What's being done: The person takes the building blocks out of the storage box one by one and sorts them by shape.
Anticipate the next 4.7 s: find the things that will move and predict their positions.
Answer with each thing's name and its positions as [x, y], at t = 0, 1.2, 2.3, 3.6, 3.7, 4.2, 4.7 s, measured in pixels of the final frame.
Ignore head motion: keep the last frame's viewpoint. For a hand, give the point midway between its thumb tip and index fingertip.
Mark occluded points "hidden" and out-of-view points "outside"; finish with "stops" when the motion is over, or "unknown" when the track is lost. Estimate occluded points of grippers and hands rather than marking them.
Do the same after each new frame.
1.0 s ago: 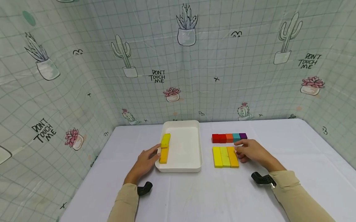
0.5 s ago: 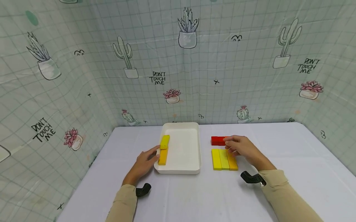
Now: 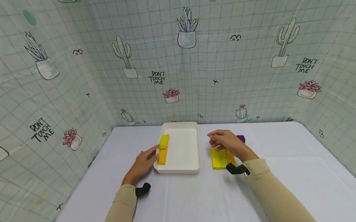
yellow rectangular block: [164, 141] [164, 141] [163, 141] [171, 137] [172, 137] [180, 139] [189, 140]
right hand: [210, 136] [174, 136] [167, 138] [175, 132] [177, 132] [184, 133] [194, 135]

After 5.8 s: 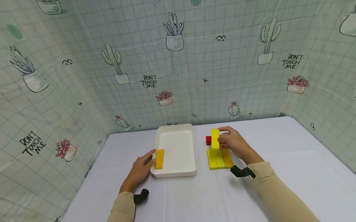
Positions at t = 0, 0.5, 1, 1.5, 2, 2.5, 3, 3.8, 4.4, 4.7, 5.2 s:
yellow rectangular block: [215, 139] [226, 140] [232, 143] [234, 148] [235, 151] [235, 154] [234, 154] stops
right hand: [219, 133] [229, 133] [234, 136] [235, 140] [236, 144] [236, 145] stops

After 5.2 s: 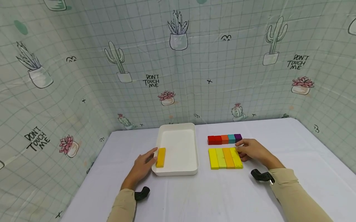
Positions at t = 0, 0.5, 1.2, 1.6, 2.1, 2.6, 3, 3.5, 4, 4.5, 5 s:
right hand: [235, 147] [236, 145] [225, 138] [209, 136] [194, 134] [184, 136] [175, 143] [169, 150] [167, 152] stops

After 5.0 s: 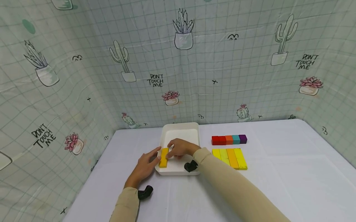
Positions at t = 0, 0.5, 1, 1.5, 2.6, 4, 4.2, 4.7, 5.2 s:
orange-yellow rectangular block: [164, 157] [164, 157] [164, 157] [164, 161] [176, 149] [214, 141] [222, 139] [233, 140] [243, 147]
right hand: [169, 152] [168, 153] [169, 153] [169, 156] [177, 140] [216, 132] [224, 131] [235, 132] [243, 138]

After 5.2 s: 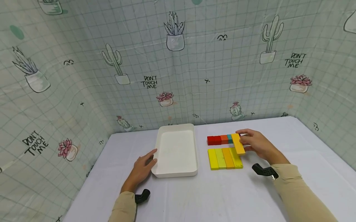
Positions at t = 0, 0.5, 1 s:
orange-yellow rectangular block: [238, 144] [243, 149] hidden

